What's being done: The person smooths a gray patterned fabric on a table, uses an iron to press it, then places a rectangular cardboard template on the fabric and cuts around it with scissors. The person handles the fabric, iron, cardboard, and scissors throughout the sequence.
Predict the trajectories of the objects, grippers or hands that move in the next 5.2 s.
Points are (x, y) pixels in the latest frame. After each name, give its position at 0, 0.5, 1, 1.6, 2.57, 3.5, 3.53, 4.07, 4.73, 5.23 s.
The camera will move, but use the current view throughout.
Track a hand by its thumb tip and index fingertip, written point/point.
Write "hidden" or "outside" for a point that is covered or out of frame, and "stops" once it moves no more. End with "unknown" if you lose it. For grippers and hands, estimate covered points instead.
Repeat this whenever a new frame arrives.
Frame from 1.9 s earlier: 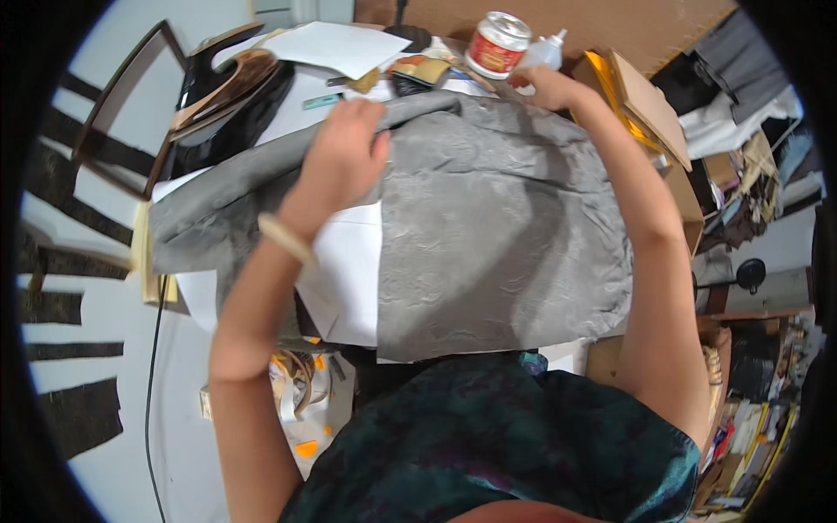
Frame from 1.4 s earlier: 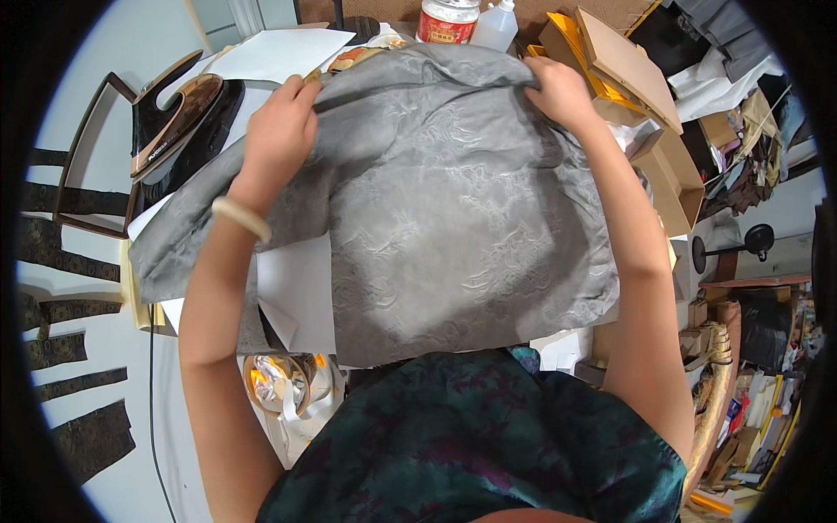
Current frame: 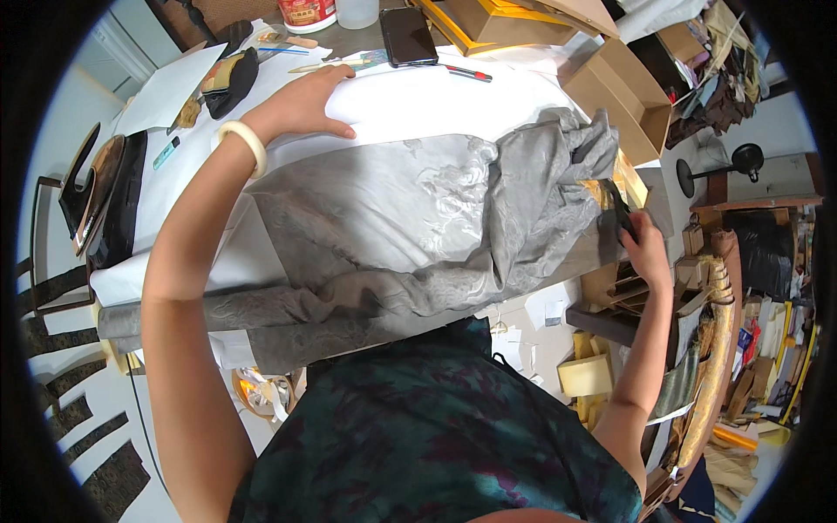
black scissors: (621, 213) (665, 180) (545, 121) (521, 108) (493, 106) (462, 105) (459, 105) (455, 104) (441, 107) (410, 110)
white interfacing roll: (360, 98) (366, 88) (367, 79) (364, 79) (367, 79) (358, 80) (357, 81) (357, 78) stops
left hand: (350, 129)/(351, 75) (343, 116)/(354, 71) (339, 111)/(356, 66) stops
right hand: (624, 232)/(631, 218) (680, 220)/(687, 190) (572, 143)/(566, 128) (550, 128)/(543, 116) (528, 128)/(517, 113) (501, 128)/(492, 112) (499, 127)/(490, 111) (496, 130)/(490, 107) (480, 129)/(473, 112) (454, 135)/(448, 116)

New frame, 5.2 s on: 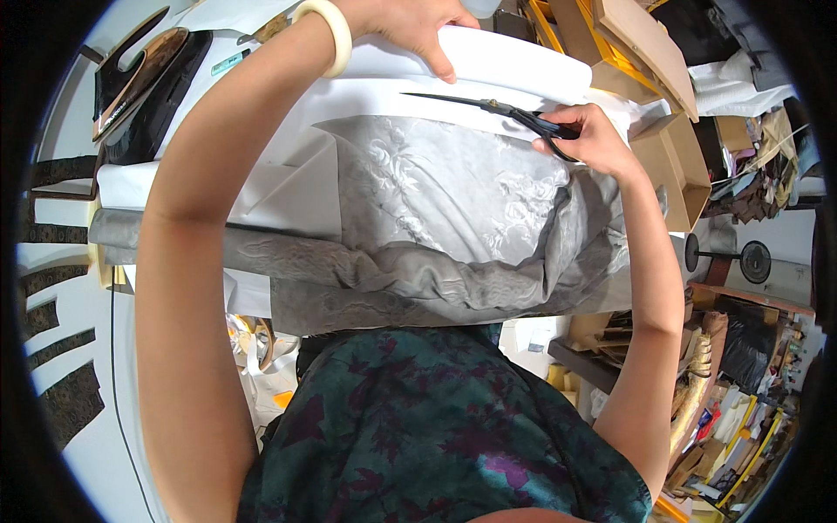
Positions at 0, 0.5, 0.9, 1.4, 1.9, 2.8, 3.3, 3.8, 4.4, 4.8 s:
black scissors: (507, 111) (499, 111) (482, 103) (456, 95) (429, 90) (430, 97) (570, 133) (571, 152) stops
white interfacing roll: (476, 56) (475, 54) (474, 51) (469, 50) (467, 47) outside (218, 53) (140, 312) (135, 438) (122, 405)
left hand: (444, 81)/(462, 53) (443, 79)/(461, 52) (449, 76)/(468, 48) (451, 74)/(466, 45) (450, 72)/(464, 43) (416, 29)/outside outside (133, 168)/(182, 113) (108, 297)/(139, 214) (110, 284)/(137, 207)
right hand: (536, 148)/(533, 128) (527, 148)/(525, 131) (513, 139)/(511, 126) (487, 131)/(490, 117) (461, 125)/(465, 112) (483, 143)/(478, 113) (577, 159)/(584, 140) (360, 303)/(382, 254) (323, 355)/(332, 285) (317, 333)/(321, 276)

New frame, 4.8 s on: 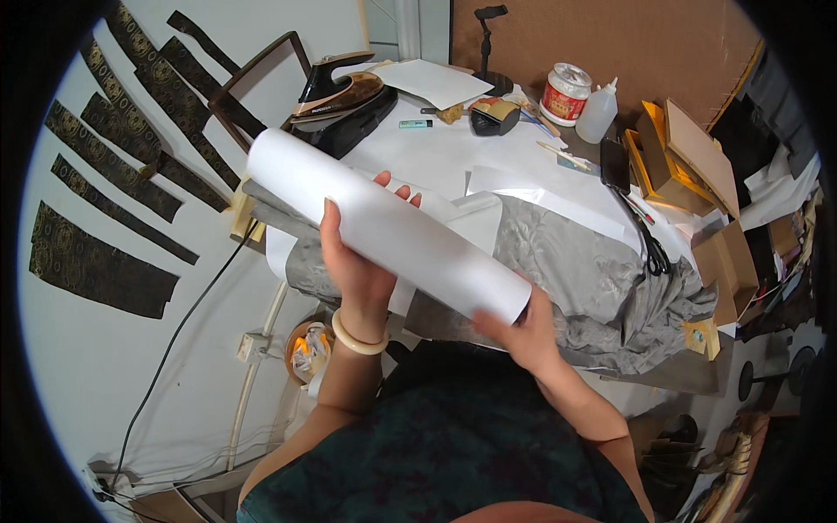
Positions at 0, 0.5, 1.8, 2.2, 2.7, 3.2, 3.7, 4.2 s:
gray patterned fabric: (536, 261) (536, 261) (556, 266) (530, 244) (528, 258) (534, 286) (522, 287) (484, 269)
white interfacing roll: (390, 225) (357, 153) (382, 132) stops
left hand: (322, 202)/(364, 174) (389, 116)/(381, 125) (417, 237)/(441, 197) (446, 140)/(466, 115) (487, 296)/(500, 255) (486, 250)/(490, 215) (478, 264)/(477, 218) (487, 278)/(488, 233)
right hand: (474, 309)/(481, 279) (542, 291)/(509, 285) (643, 242)/(648, 215) (616, 150)/(623, 128) (549, 306)/(563, 267) (587, 312)/(612, 281) (594, 309)/(615, 281) (533, 136)/(538, 114)

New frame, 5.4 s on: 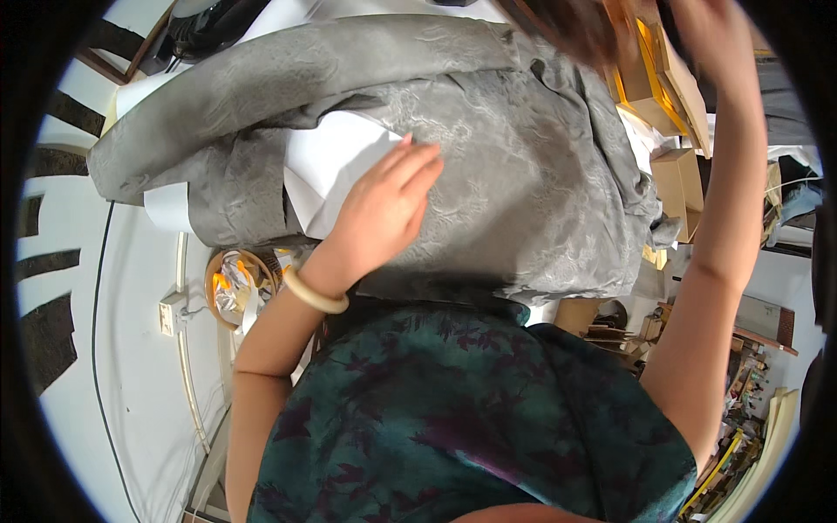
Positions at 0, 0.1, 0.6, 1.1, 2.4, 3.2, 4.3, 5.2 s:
black and copper iron: (575, 26) (546, 96) (510, 178) (500, 154) (527, 142) (557, 185) (596, 204) (604, 188)
left hand: (416, 190)/(437, 164) (427, 230)/(439, 205) (430, 254)/(432, 226) (431, 255)/(433, 229) (463, 191)/(458, 155) (459, 166)/(456, 121) (472, 202)/(475, 155) (490, 201)/(498, 159)
right hand: outside (611, 83)/(616, 42) (513, 171)/(534, 140) (501, 132)/(525, 105) (525, 122)/(551, 98) (564, 179)/(584, 154) (603, 194)/(625, 182) (606, 175)/(625, 165)

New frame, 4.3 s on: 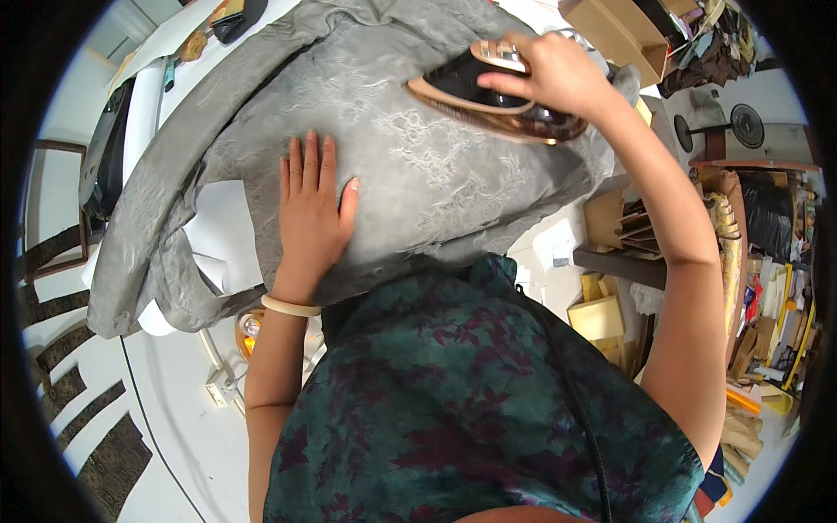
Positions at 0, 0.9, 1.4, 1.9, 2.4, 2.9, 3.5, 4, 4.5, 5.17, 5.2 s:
black and copper iron: (494, 98) (493, 74) (496, 153) (482, 87) (389, 127) (326, 125) (321, 152) (319, 130) (314, 153) (256, 19) (206, 11)
left hand: (354, 181)/(328, 140) (372, 169)/(354, 126) (389, 149)/(371, 105) (377, 149)/(347, 103) (300, 178)/(271, 151) (255, 199)/(238, 174) (249, 191)/(242, 166) (250, 190)/(243, 164) (246, 191)/(245, 166) (353, 173)/(333, 123) (355, 171)/(336, 120)
right hand: (482, 83)/(511, 53) (478, 60)/(505, 36) (505, 158)/(518, 120) (475, 78)/(497, 48) (369, 125)/(388, 80) (289, 123)/(324, 72) (286, 150)/(316, 98) (280, 124)/(315, 81) (276, 154)/(301, 102) outside outside

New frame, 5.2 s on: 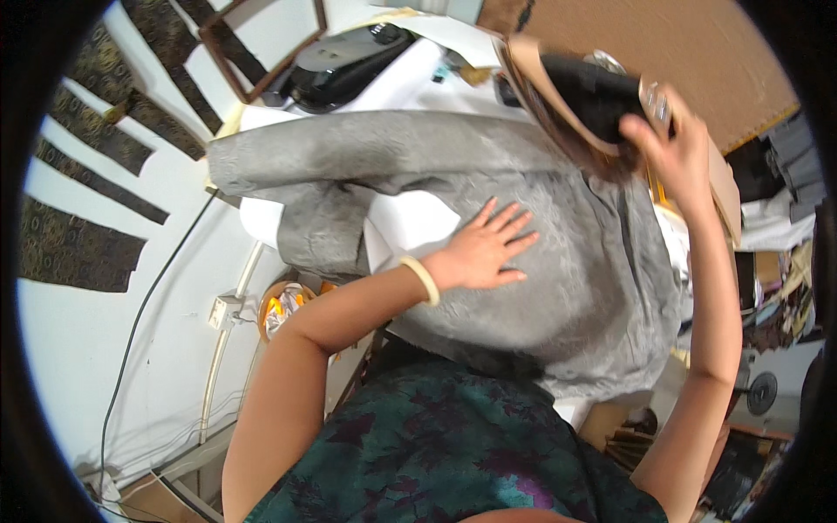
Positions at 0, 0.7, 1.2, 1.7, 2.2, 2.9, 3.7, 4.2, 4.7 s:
gray patterned fabric: (504, 288) (504, 288) (515, 223) (558, 242) (565, 232) (508, 141) (520, 248) (530, 254) (525, 246)
black and copper iron: (578, 107) (354, 36) (353, 29) stops
rectangular cardboard template: (723, 190) (723, 190) (723, 190) (723, 190) (715, 168) (619, 366) hidden hidden hidden
left hand: (521, 276)/(534, 232) (540, 229)/(541, 191) (526, 163)/(524, 136) (516, 242)/(536, 204) (507, 328)/(535, 299) (586, 234)/(572, 224) (525, 337)/(542, 320) (500, 307)/(520, 262) (503, 315)/(526, 272)
right hand: (612, 121)/(628, 91) (362, 18)/(341, 1) (626, 264)/(632, 234) (642, 289)/(645, 286) (736, 217)/(731, 218) (680, 416)/(677, 398) (584, 332)/(582, 325) (586, 340)/(602, 322) (578, 356)/(584, 330)

